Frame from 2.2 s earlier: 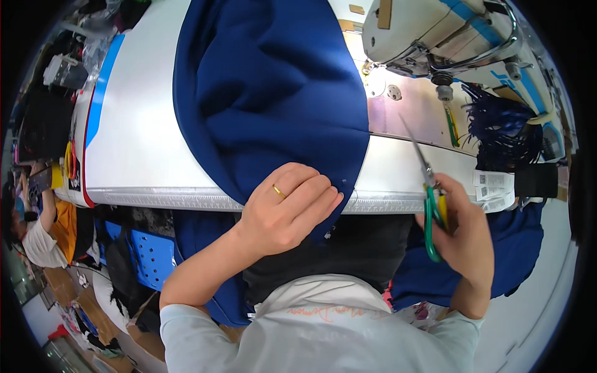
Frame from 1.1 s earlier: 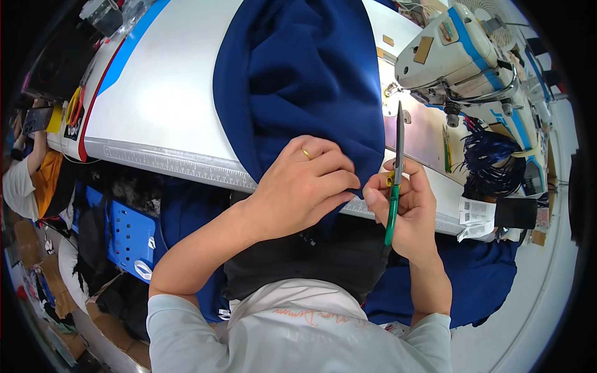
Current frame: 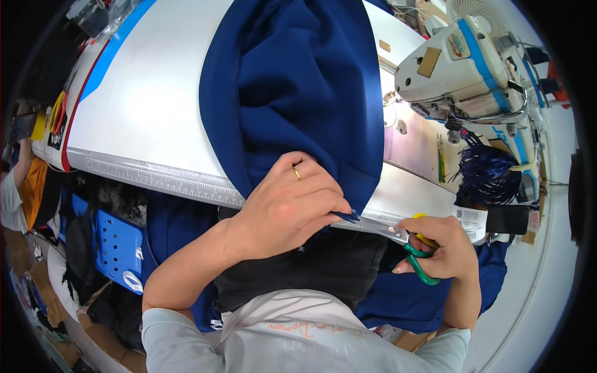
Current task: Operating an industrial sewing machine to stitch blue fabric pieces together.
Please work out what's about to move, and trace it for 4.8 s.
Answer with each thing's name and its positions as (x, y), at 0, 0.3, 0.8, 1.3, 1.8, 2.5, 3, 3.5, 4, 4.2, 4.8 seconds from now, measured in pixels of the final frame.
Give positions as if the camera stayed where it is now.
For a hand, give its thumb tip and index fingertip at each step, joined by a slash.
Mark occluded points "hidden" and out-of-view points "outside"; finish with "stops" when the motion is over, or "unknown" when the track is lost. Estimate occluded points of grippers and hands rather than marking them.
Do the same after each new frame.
navy blue fabric garment: (294, 98) (294, 99) (293, 99) (292, 100) (302, 95) (308, 91) (309, 92) (304, 80) (288, 48) (292, 55) (300, 85)
scissors with green and yellow handles: (403, 238) (403, 240) (396, 243) (425, 199) (354, 278) (336, 267) (336, 262) (376, 237) (414, 140) (408, 142) (388, 231)
left hand: (331, 219)/(341, 210) (332, 220)/(342, 211) (328, 220)/(339, 210) (328, 213)/(339, 201) (324, 210)/(335, 199) (316, 208)/(325, 198) (315, 209)/(323, 198) (310, 197)/(327, 179) (307, 150)/(319, 125) (309, 156)/(321, 133) (313, 203)/(340, 186)
right hand: (394, 276)/(401, 230) (393, 277)/(399, 233) (387, 276)/(393, 239) (406, 216)/(418, 195) (332, 304)/(343, 266) (313, 294)/(334, 255) (310, 288)/(335, 251) (354, 256)/(375, 230) (415, 138)/(432, 126) (407, 145)/(424, 126) (383, 253)/(397, 224)

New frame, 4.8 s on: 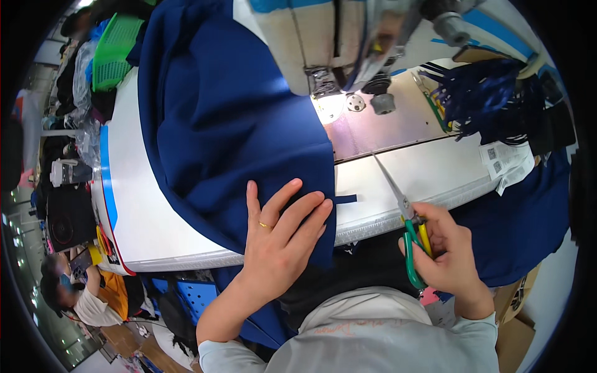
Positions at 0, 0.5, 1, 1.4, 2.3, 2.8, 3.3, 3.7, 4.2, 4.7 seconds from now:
navy blue fabric garment: (235, 135) (241, 139) (245, 140) (244, 139) (244, 130) (211, 111) (197, 98) (203, 94) (209, 63) (185, 78)
scissors with green and yellow handles: (409, 216) (371, 275) (357, 269) (359, 267) (366, 259) (386, 109) hidden hidden hidden hidden
left hand: (312, 227)/(326, 203) (322, 235)/(334, 213) (322, 233)/(333, 211) (324, 232)/(334, 211) (321, 232)/(332, 208) (287, 184)/(272, 132) (287, 178)/(262, 94) (298, 190)/(253, 122) (328, 161)/(296, 102) (275, 144)/(266, 136)
right hand: (412, 242)/(416, 205) (363, 301)/(367, 266) (346, 296)/(351, 263) (349, 293)/(353, 260) (354, 282)/(363, 247) (392, 118)/(400, 86) (382, 104)/(380, 82) (350, 193)/(351, 169) (352, 98)/(349, 90) (365, 109)/(367, 101)

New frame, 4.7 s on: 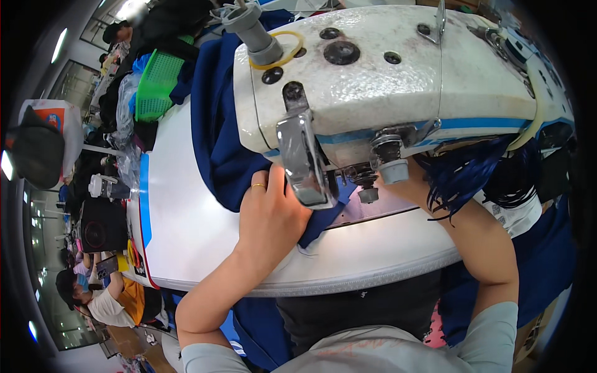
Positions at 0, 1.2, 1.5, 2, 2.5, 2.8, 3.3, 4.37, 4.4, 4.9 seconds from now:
navy blue fabric garment: (224, 131) (270, 107) (269, 103) (265, 117) (266, 119) (266, 121) (266, 123) (270, 127) stops
left hand: (298, 200)/(291, 192) (328, 202)/(329, 182) (322, 195)/(325, 181) (324, 213)/(332, 200) (335, 214)/(334, 205) (336, 213)/(332, 206) (336, 212)/(330, 205) (333, 213)/(330, 205) stops
right hand: (384, 165)/(385, 157) (371, 177)/(365, 161) (383, 167)/(380, 157) (363, 206)/(356, 195) (361, 209)/(356, 197) (359, 201)/(355, 195) stops

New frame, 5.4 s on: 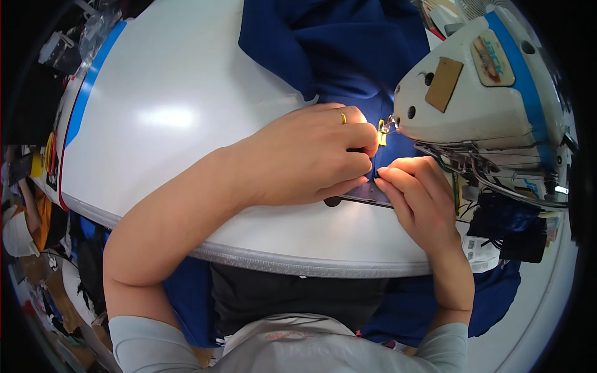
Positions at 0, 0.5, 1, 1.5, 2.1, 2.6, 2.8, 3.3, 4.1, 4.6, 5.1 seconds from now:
navy blue fabric garment: (331, 51) (335, 53) (337, 57) (331, 53) (324, 44) (301, 39) (361, 150) (294, 80) (295, 89) stops
left hand: (357, 181)/(355, 172) (357, 181)/(354, 170) (356, 180)/(357, 172) (348, 181)/(354, 171) (344, 185)/(365, 173) (339, 180)/(358, 170) (336, 177)/(355, 167) (341, 176)/(356, 167) (335, 173)/(351, 168) (335, 173)/(352, 168) (327, 174)/(345, 169)
right hand: (380, 182)/(386, 175) (384, 180)/(390, 174) (382, 186)/(384, 176) (378, 186)/(384, 178) (370, 200)/(375, 183) (367, 200)/(376, 185) (362, 202)/(372, 180) (359, 200)/(373, 179) stops

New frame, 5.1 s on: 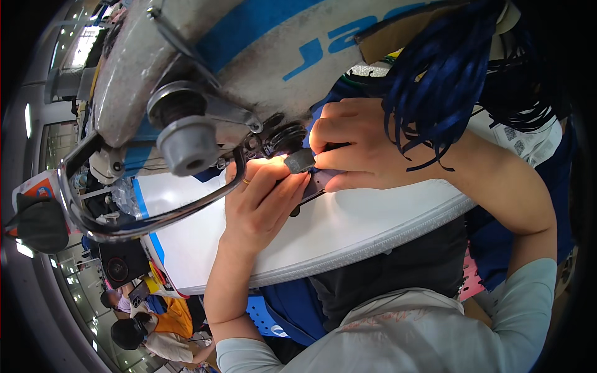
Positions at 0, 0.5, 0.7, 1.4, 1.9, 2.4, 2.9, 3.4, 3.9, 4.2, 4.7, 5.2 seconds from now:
navy blue fabric garment: (211, 173) (205, 172) (208, 168) (205, 116) (204, 117) (201, 119) (202, 111) (200, 110) (202, 107) (199, 107) (183, 129) (189, 148)
left hand: (299, 184)/(298, 176) (301, 184)/(301, 174) (308, 186)/(306, 175) (306, 180)/(301, 162) (311, 193)/(312, 175) (310, 193)/(311, 172) (307, 190)/(307, 163) (305, 183)/(303, 156) (306, 184)/(305, 159) (305, 181)/(306, 156) (303, 177)/(302, 158) (297, 174)/(298, 151)
right hand: (334, 183)/(334, 162) (339, 188)/(334, 164) (343, 195)/(324, 170) (351, 186)/(332, 165) (350, 189)/(330, 168) (353, 187)/(330, 167) (354, 181)/(329, 151) (349, 181)/(328, 146) (355, 172)/(335, 142) (354, 170)/(335, 142) (333, 168)/(349, 144) (338, 165)/(331, 141)

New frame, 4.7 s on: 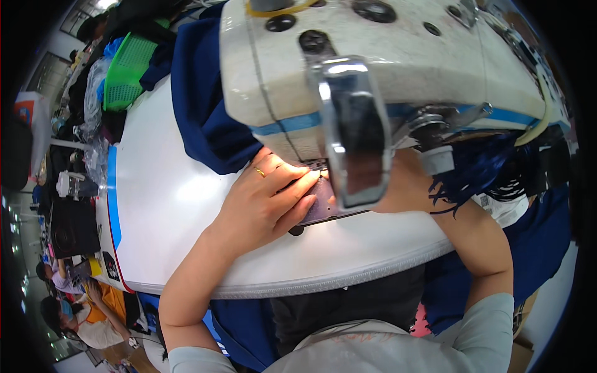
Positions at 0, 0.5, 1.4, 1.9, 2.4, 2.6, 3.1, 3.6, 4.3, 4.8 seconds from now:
navy blue fabric garment: (203, 112) (200, 135) (215, 171) (322, 136) (301, 128) (299, 129) (296, 128) (304, 129) (316, 128) (312, 127)
left hand: (306, 201)/(313, 183) (300, 196)/(310, 176) (294, 186)/(293, 180) (288, 180)/(294, 173) (284, 177)/(289, 168) (283, 177)/(288, 167) (281, 180)/(287, 170) (278, 186)/(287, 171) (287, 183)/(292, 169) (279, 188)/(294, 169)
right hand: (336, 200)/(354, 182) (337, 198)/(334, 175) (340, 188)/(345, 180) (336, 191)/(334, 167) (319, 179)/(310, 161) (319, 180)/(313, 160) (317, 182)/(312, 163) (340, 196)/(332, 182) (343, 197)/(339, 172) (329, 188)/(321, 169)

